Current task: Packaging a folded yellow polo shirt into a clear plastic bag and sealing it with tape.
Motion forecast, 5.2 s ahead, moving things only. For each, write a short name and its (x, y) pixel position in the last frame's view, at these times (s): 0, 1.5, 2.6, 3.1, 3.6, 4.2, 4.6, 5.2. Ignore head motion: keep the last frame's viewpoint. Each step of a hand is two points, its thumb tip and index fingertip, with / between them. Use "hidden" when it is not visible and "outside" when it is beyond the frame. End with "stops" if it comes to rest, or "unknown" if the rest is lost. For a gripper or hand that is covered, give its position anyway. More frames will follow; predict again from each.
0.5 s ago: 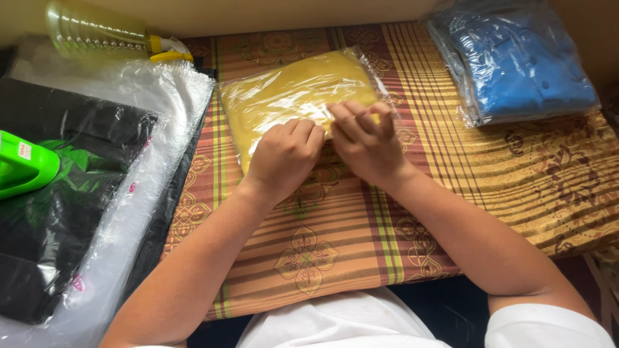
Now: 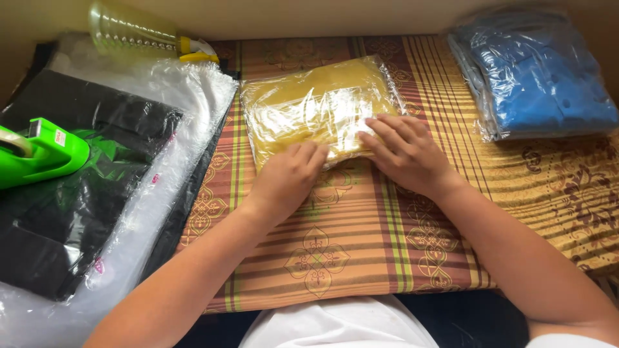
yellow polo shirt in clear plastic bag: (322, 112) (345, 154) (344, 156) (345, 167) (351, 144) (375, 128) (414, 94) (419, 89)
left hand: (313, 159)/(321, 149) (328, 99)/(317, 64) (333, 130)/(315, 107) (315, 112)/(300, 98) (301, 125)/(285, 136) (299, 126)/(286, 132) (303, 127)/(287, 133) (254, 111)/(247, 97)
right hand: (369, 148)/(360, 132) (357, 114)/(376, 60) (342, 144)/(361, 106) (353, 183)/(363, 121) (422, 138)/(414, 87) (309, 187)/(308, 152) (351, 130)/(350, 110) (339, 165)/(331, 137)

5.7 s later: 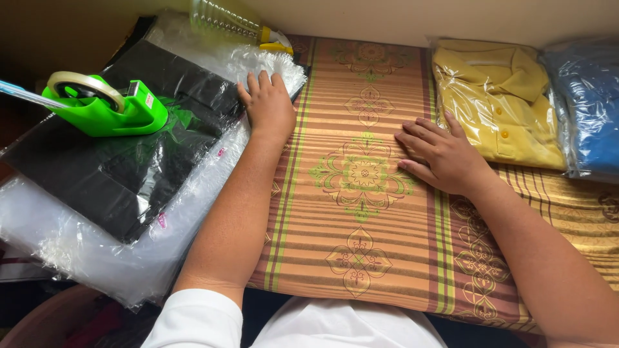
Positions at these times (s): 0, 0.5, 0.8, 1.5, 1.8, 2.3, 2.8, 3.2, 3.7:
stack of clear plastic bags: (228, 147) (220, 147) (219, 147) (211, 155) stops
left hand: (293, 104)/(274, 82) (266, 76)/(269, 72) (288, 105)/(275, 88) (271, 99)/(266, 90) (263, 95)/(264, 88) (272, 99)/(264, 84) (261, 92)/(268, 99) (258, 92)/(268, 89) (281, 101)/(269, 89)

